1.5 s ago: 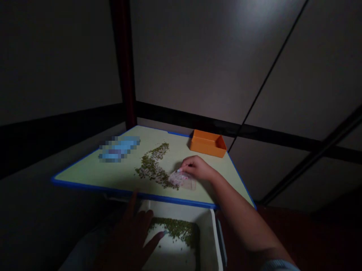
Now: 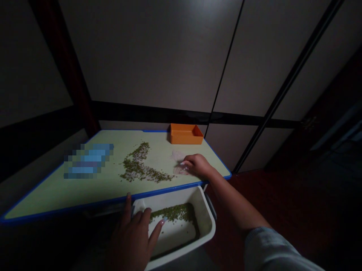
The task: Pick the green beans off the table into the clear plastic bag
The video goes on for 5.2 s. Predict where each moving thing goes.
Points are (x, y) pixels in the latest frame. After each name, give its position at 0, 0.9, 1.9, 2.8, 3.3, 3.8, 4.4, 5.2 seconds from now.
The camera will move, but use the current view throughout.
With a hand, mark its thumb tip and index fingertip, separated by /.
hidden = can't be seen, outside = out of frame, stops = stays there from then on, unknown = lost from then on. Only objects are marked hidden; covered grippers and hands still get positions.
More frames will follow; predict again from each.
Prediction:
clear pinkish plastic protractor: (182, 169) (186, 172) (183, 165) (185, 156) (179, 159) (178, 158) (178, 163) (173, 158)
left hand: (160, 221)/(152, 215) (159, 222)/(153, 205) (156, 224)/(152, 207) (153, 224)/(150, 207) stops
right hand: (182, 164)/(184, 167) (185, 166)/(190, 168) (183, 160)/(188, 161) (186, 145)/(188, 153) (179, 153)/(183, 158) (180, 154)/(181, 153) (177, 159)/(182, 157) (174, 159)/(176, 162)

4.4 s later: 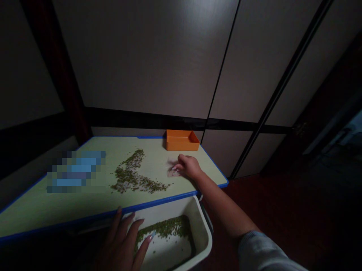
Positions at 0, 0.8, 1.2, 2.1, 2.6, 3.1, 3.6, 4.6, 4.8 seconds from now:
clear pinkish plastic protractor: (174, 171) (169, 166) (170, 164) (173, 163) (172, 167) (173, 168) (173, 167) (198, 154) (193, 154)
right hand: (173, 166)/(178, 164) (170, 167)/(172, 170) (171, 166)/(171, 167) (179, 161)/(179, 160) (177, 166)/(177, 164) (178, 166)/(177, 164) (179, 165)/(179, 165) (203, 148)/(203, 147) (196, 154)/(194, 151)

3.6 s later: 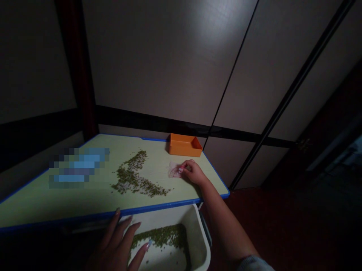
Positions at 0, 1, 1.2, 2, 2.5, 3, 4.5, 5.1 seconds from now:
clear pinkish plastic protractor: (175, 172) (201, 160) (196, 160) (188, 170) (183, 170) (182, 171) stops
right hand: (181, 170)/(181, 170) (207, 155)/(206, 154) (199, 160)/(197, 157) (190, 163)/(192, 168) (186, 165)/(185, 167) (184, 165)/(185, 169) stops

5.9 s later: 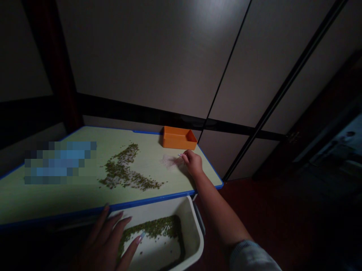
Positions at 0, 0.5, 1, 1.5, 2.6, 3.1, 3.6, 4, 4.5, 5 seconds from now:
clear pinkish plastic protractor: (178, 160) (180, 157) (184, 150) (181, 153) (174, 157) (179, 152) (178, 154) (181, 154) stops
right hand: (181, 154)/(182, 157) (183, 153)/(183, 156) (188, 155)/(184, 152) (186, 158)/(181, 152) (176, 159)/(171, 154) (182, 159)/(178, 149) (181, 158)/(177, 152) (182, 158)/(179, 152) (184, 156)/(182, 152) (184, 156)/(183, 151)

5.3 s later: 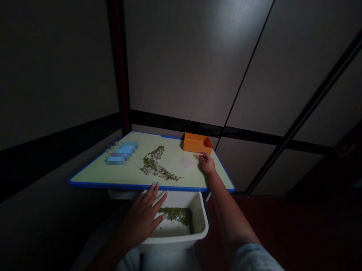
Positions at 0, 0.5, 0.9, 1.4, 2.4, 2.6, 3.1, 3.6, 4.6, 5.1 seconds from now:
left hand: (162, 213)/(167, 194) (161, 203)/(161, 181) (160, 208)/(162, 186) (166, 222)/(162, 211) (166, 217)/(161, 206) (167, 217)/(162, 206) (168, 219)/(163, 212) (166, 212)/(168, 190) (166, 214)/(167, 197) (166, 211)/(165, 195)

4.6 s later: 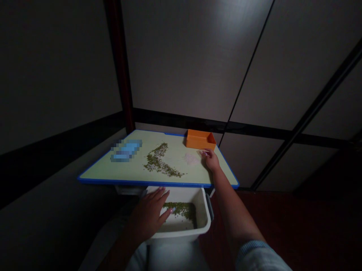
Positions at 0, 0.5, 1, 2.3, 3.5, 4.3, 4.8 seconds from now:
clear pinkish plastic protractor: (204, 153) (203, 153) hidden hidden (196, 164) (192, 169) (195, 173)
left hand: (170, 209)/(170, 193) (169, 207)/(169, 191) (169, 206)/(169, 190) (168, 206)/(168, 191) (165, 202)/(161, 187) (166, 203)/(161, 186) (164, 200)/(157, 186)

